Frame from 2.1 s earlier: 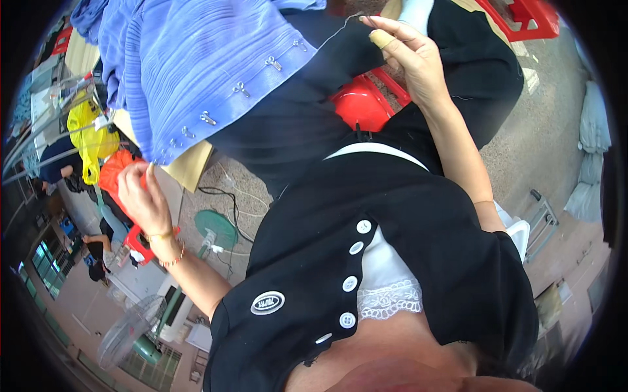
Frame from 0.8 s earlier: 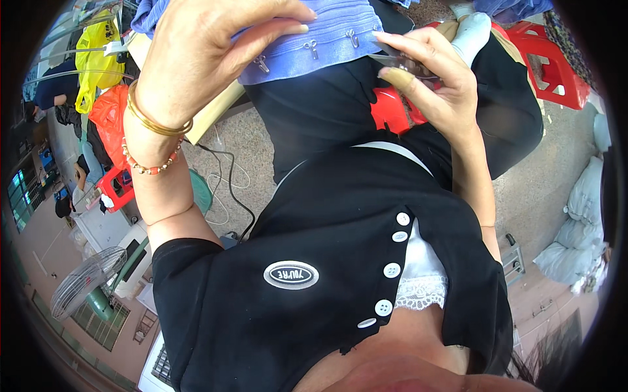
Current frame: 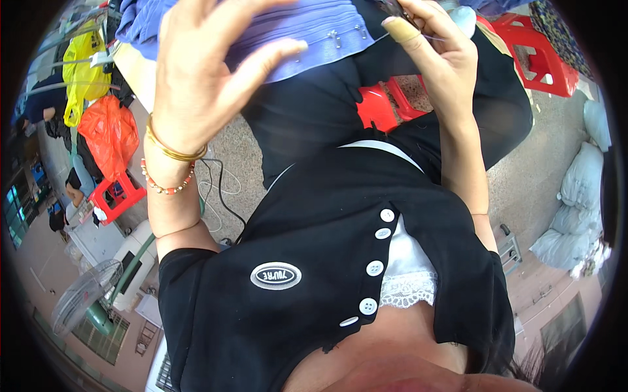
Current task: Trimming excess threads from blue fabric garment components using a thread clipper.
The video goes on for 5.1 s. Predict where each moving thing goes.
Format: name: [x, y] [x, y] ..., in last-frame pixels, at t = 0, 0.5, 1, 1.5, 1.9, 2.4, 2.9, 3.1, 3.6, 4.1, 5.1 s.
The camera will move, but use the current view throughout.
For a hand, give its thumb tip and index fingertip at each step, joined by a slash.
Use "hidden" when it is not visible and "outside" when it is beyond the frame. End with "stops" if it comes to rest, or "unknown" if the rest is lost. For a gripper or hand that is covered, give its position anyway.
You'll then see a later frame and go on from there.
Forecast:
blue pleated garment with metal hooks: [294, 27] outside outside outside outside outside outside outside [258, 6] outside [325, 19]
black thread clipper: [400, 12] [397, 35] [417, 21] [404, 7] [402, 7] [375, 7] [371, 9] [365, 9] [390, 22] [418, 33] [403, 31]
left hand: [269, 39]/[277, 10] [320, 50]/[330, 28] outside outside outside outside outside outside [282, 78]/[280, 40] [291, 27]/[291, 17] outside
right hand: [394, 39]/[399, 2] [387, 44]/[384, 17] [400, 34]/outside [384, 24]/outside [385, 20]/outside [361, 31]/outside [360, 28]/outside [361, 26]/outside [375, 36]/outside [389, 48]/outside [385, 50]/[393, 1]

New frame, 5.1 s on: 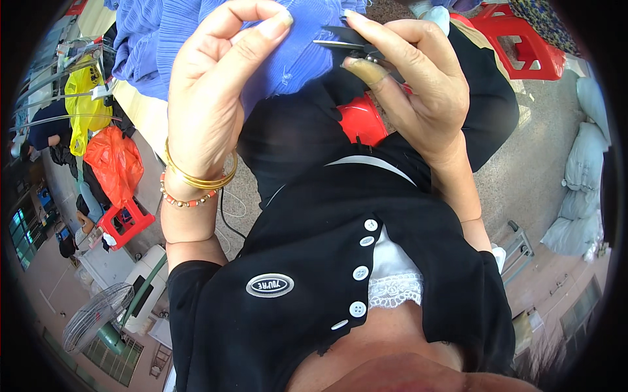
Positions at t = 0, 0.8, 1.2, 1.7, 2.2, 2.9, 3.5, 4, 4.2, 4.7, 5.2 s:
blue pleated garment with metal hooks: [289, 49] [291, 55] [290, 47] [296, 49] [288, 58] [272, 41] [272, 53] [273, 57] [278, 57] [275, 60] [261, 70]
black thread clipper: [363, 48] [364, 44] [361, 60] [360, 57] [357, 58] [381, 55] [346, 65] [342, 65] [348, 66] [343, 63] [345, 57]
left hand: [253, 27]/[267, 10] [258, 25]/[276, 9] [285, 4]/outside [293, 0]/outside [267, 23]/outside [263, 67]/[260, 61] [238, 33]/[251, 14] [228, 34]/[243, 14] [230, 32]/[246, 13] [257, 26]/[267, 25] [229, 41]/[244, 37]
right hand: [351, 69]/[347, 22] [358, 64]/[351, 27] [354, 78]/[351, 35] [363, 70]/[353, 35] [354, 74]/[344, 45] [363, 66]/[367, 27] [343, 84]/[333, 40] [343, 83]/[331, 44] [345, 85]/[337, 47] [350, 77]/[333, 43] [341, 73]/[331, 34]

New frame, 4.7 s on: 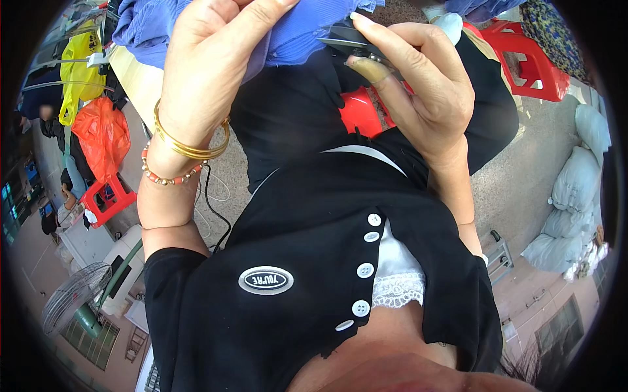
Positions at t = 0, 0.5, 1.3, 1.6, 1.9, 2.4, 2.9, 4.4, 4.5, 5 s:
blue pleated garment with metal hooks: [294, 31] [288, 33] [310, 14] outside outside [257, 7] [235, 12] [257, 11] [258, 11] [265, 15]
black thread clipper: [363, 46] [367, 40] [476, 21] [481, 10] [479, 4] [379, 22] [350, 38] [336, 38] [345, 36] [342, 43]
left hand: outside outside [300, 61]/[312, 7] [251, 33]/outside [279, 51]/[285, 13] [229, 23]/[234, 8] [255, 62]/[251, 32] [276, 53]/[268, 37] [274, 53]/[267, 40] [280, 60]/[276, 46]
right hand: [365, 62]/[359, 24] [359, 56]/[359, 15] [423, 12]/[422, 15] outside/[439, 12] [497, 30]/[486, 22] [361, 52]/[381, 7] [331, 52]/[329, 12] [325, 41]/[319, 10] [339, 55]/[345, 25] [334, 54]/[325, 17]

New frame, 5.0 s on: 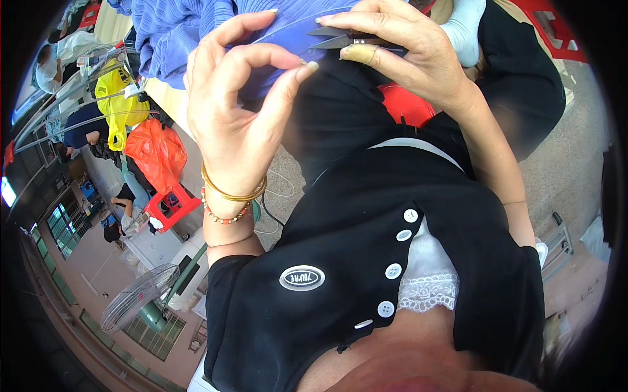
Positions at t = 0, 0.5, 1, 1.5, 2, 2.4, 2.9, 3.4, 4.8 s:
blue pleated garment with metal hooks: [270, 29] [277, 30] [276, 23] [278, 27] [277, 35] [245, 50] [263, 40] [286, 23] [268, 3]
black thread clipper: [355, 40] [364, 41] [357, 39] [348, 44] [346, 43] [354, 21] [410, 13] hidden [362, 36]
left hand: [298, 71]/[288, 59] [283, 66]/[275, 55] [288, 61]/[270, 47] [290, 63]/[274, 51] [287, 77]/[273, 64] [214, 87]/[182, 75] [216, 92]/[212, 74] [264, 77]/[271, 42] [283, 45]/[283, 12]
right hand: [351, 53]/[328, 17] [365, 67]/[362, 36] [352, 55]/[328, 14] [346, 59]/[321, 18] [344, 60]/[320, 26] [343, 47]/[326, 2] [391, 23]/[372, 17] unknown

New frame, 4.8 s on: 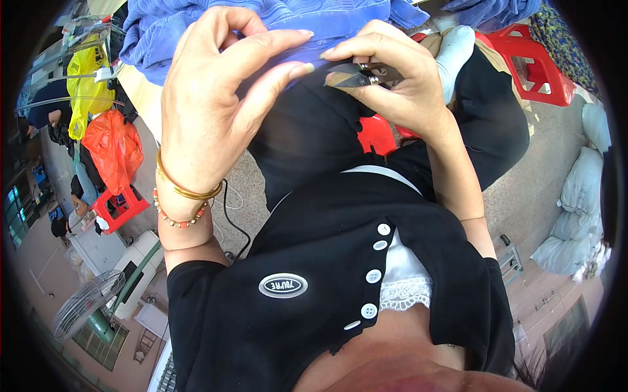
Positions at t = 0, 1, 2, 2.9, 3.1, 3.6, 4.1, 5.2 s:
blue pleated garment with metal hooks: [294, 20] [256, 54] [266, 58] [241, 67] [242, 69] [246, 66] [242, 66] [238, 75]
black thread clipper: [367, 74] [336, 49] [345, 48] [288, 74] [296, 72] [290, 74] [288, 75] [319, 61]
left hand: [296, 68]/[309, 34] [215, 57]/[217, 41] [236, 75]/[238, 66] [241, 98]/[222, 85] [250, 97]/[227, 82] [248, 94]/[233, 85] [248, 98]/[229, 89] [193, 110]/[206, 99]
right hand: [344, 79]/[332, 59] [333, 70]/[307, 33] [339, 74]/[310, 29] [299, 97]/[254, 61] [314, 89]/[272, 55] [306, 91]/[264, 56] [300, 89]/[261, 56] [317, 76]/[292, 38]

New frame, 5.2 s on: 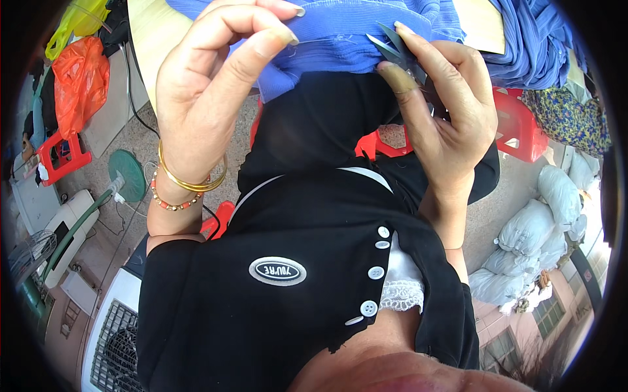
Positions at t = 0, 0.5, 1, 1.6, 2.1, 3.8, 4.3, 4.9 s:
blue pleated garment with metal hooks: [329, 29] [343, 22] [341, 34] [348, 33] [344, 30] [345, 32] [348, 30] [322, 30]
black thread clipper: [407, 62] [375, 63] [396, 81] [382, 85] [390, 81] [388, 75] [412, 75] [424, 76]
left hand: [254, 38]/[273, 34] [275, 25]/[292, 23] [284, 30]/[294, 12] [305, 27]/[303, 10] [305, 29]/[304, 10] [309, 35]/[308, 13] [292, 27]/[294, 6] [241, 51]/[251, 32]
right hand: [390, 71]/[404, 31] [369, 79]/[374, 32] [379, 94]/[394, 51] [363, 102]/[380, 55] [370, 99]/[388, 50] [368, 94]/[377, 47] [390, 84]/[408, 47] [398, 83]/[421, 46]

